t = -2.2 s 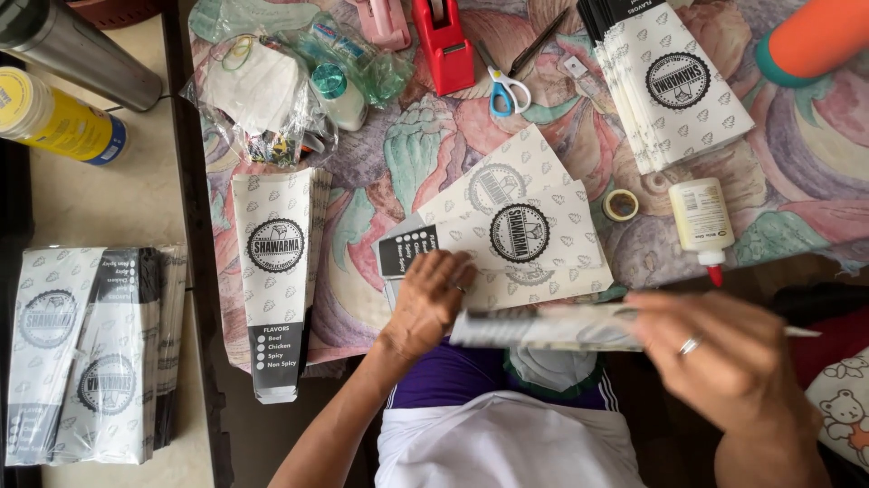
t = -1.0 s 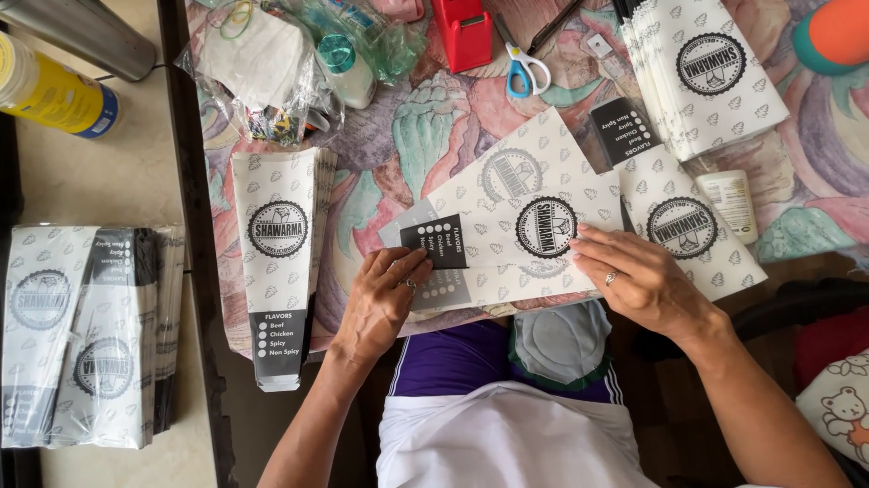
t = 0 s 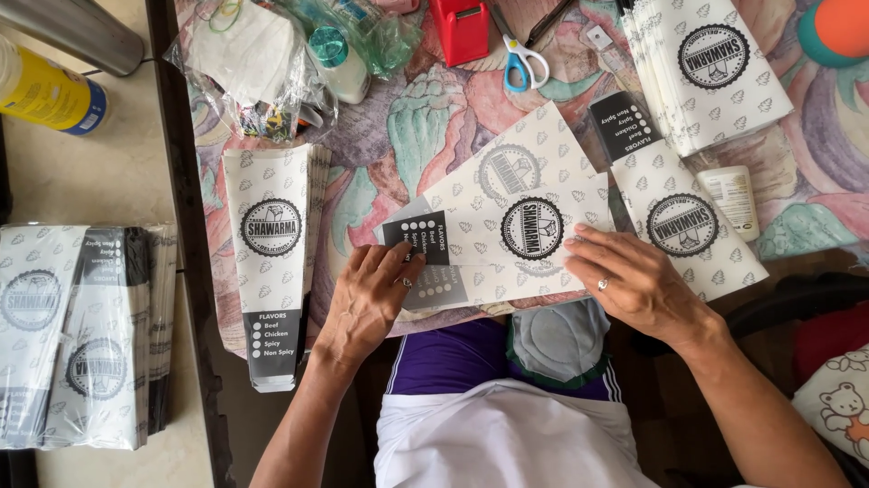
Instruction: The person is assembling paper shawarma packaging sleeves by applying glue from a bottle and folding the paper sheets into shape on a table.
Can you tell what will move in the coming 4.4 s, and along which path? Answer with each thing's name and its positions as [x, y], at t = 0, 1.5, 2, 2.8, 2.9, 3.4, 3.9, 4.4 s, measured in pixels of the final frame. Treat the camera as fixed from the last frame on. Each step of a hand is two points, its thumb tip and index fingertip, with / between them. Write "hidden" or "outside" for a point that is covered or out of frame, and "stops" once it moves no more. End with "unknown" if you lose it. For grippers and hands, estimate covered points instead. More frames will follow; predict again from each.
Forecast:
left hand: [408, 261]/[419, 260] [500, 234]/[500, 230] [415, 237]/[409, 220] [471, 250]/[439, 206] [473, 254]/[429, 206] [477, 258]/[473, 214] [475, 258]/[460, 207] [477, 260]/[463, 230]
right hand: [579, 264]/[568, 265] [511, 270]/[509, 205] [510, 267]/[507, 199] [510, 267]/[507, 197] [516, 268]/[517, 188] [498, 282]/[510, 192] [547, 237]/[594, 176] [630, 240]/[656, 204]

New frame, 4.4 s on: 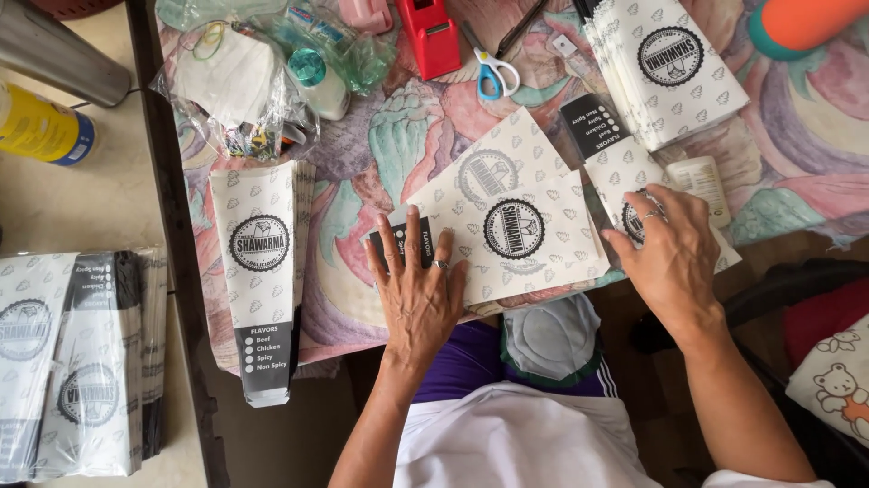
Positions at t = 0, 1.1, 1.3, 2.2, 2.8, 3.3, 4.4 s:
folded shawarma paper sleeve: [494, 232] [502, 264] [502, 264] [502, 264] [502, 264] hidden hidden
bunch of folded shawarma sleeves: [638, 197] [599, 285] [535, 286] [498, 292] [600, 412] [520, 313] [509, 320]
folded shawarma paper sleeve: hidden hidden hidden hidden [494, 237] [490, 284] [490, 284]
left hand: [463, 263]/[447, 234] [541, 268]/[523, 225] [487, 266]/[478, 264] [472, 252]/[459, 251] [442, 237]/[446, 253] [491, 310]/[476, 308] [477, 291]/[467, 303]
right hand: [611, 235]/[632, 197] [693, 211]/[651, 238] [585, 214]/[560, 242] [513, 255]/[535, 251] [620, 397]/[630, 385] [537, 290]/[531, 284] [507, 305]/[526, 308]

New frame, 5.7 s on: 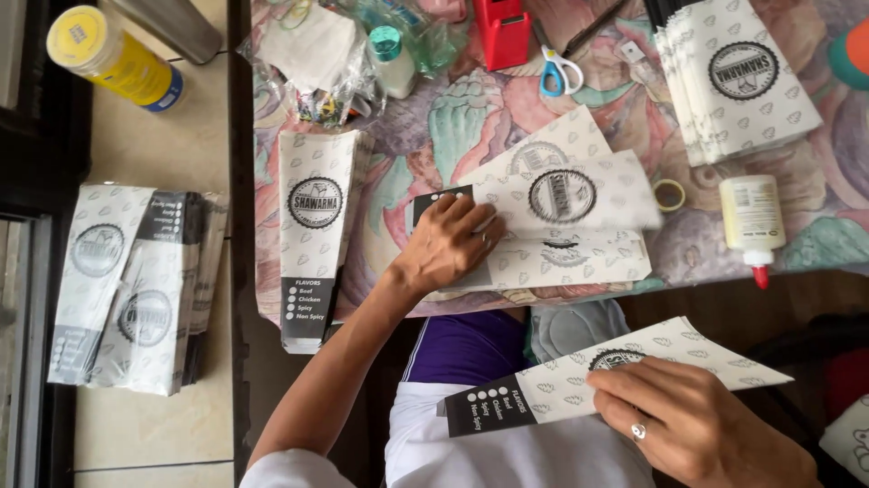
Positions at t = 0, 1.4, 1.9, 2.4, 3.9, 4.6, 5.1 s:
bunch of folded shawarma sleeves: [597, 380] [586, 370] [572, 378] [549, 301] [560, 364] [543, 301] [537, 306]
folded shawarma paper sleeve: [543, 199] [627, 175] hidden hidden hidden hidden hidden
folded shawarma paper sleeve: hidden [541, 211] [553, 197] [582, 207] stops
left hand: [504, 223]/[497, 223] [489, 161]/[479, 159] [508, 239]/[500, 224] [526, 295]/[523, 290] [515, 235]/[516, 199] [531, 299]/[526, 295] [524, 296]/[512, 304]
right hand: [618, 400]/[602, 405] outside/[573, 442] [596, 361]/[601, 376] [561, 293]/[555, 270] [572, 335]/[595, 343] [562, 306]/[559, 287] [548, 305]/[560, 308]

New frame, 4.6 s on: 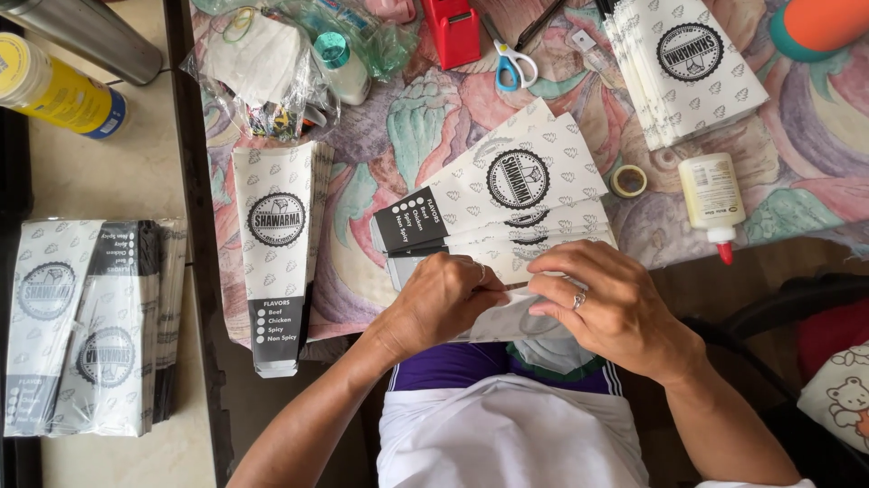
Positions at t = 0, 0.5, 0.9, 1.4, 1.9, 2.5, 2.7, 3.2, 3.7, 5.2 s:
bunch of folded shawarma sleeves: [513, 301] [510, 306] [550, 326] [569, 410] [565, 268] [505, 205] [508, 203] [518, 219] [496, 216] [512, 225]
folded shawarma paper sleeve: hidden hidden [526, 251] [480, 138] [498, 192] hidden hidden hidden hidden hidden
left hand: [502, 299]/[497, 295] [497, 296]/[485, 305] [469, 236]/[447, 263] [432, 173]/[440, 172] [450, 219]/[456, 198] [456, 262]/[440, 188] [449, 264]/[444, 172] [452, 261]/[452, 195] [476, 237]/[466, 191] [459, 241]/[450, 202]
right hand: [532, 305]/[526, 287] [518, 304]/[531, 306] [517, 353]/[520, 357] [560, 438]/[559, 449] [552, 277]/[560, 258] [539, 263]/[481, 161] [554, 259]/[483, 157] [556, 257]/[503, 170] [492, 251]/[482, 189] [558, 213]/[553, 173]

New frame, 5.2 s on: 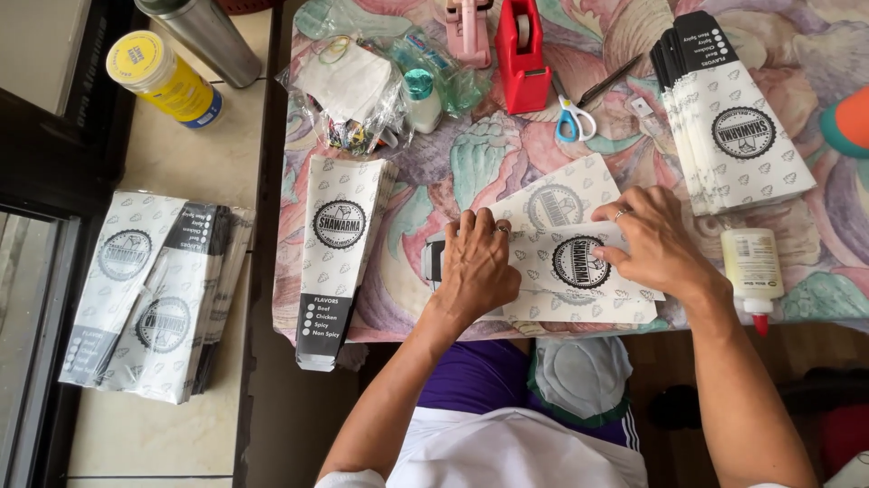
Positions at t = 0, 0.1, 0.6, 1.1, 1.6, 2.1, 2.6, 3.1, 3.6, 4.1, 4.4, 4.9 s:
bunch of folded shawarma sleeves: [554, 262] [555, 261] [526, 234] [331, 237] [332, 243] stops
stack of unfolded shawarma sheets: [551, 207] [551, 207] [551, 207] [545, 246] stops
left hand: [502, 269]/[499, 232] [505, 267]/[501, 240] [455, 251]/[484, 226] [299, 264]/[288, 246] [460, 329]/[444, 270] [465, 320]/[448, 266] [462, 320]/[448, 270] [468, 319]/[452, 282] stops
right hand: [598, 258]/[599, 220] [597, 256]/[605, 220] [598, 230]/[640, 177] [578, 327]/[573, 288] [628, 341]/[643, 268] [623, 322]/[642, 280] [635, 326]/[646, 286] [561, 318]/[557, 307] [542, 310]/[541, 309] stops

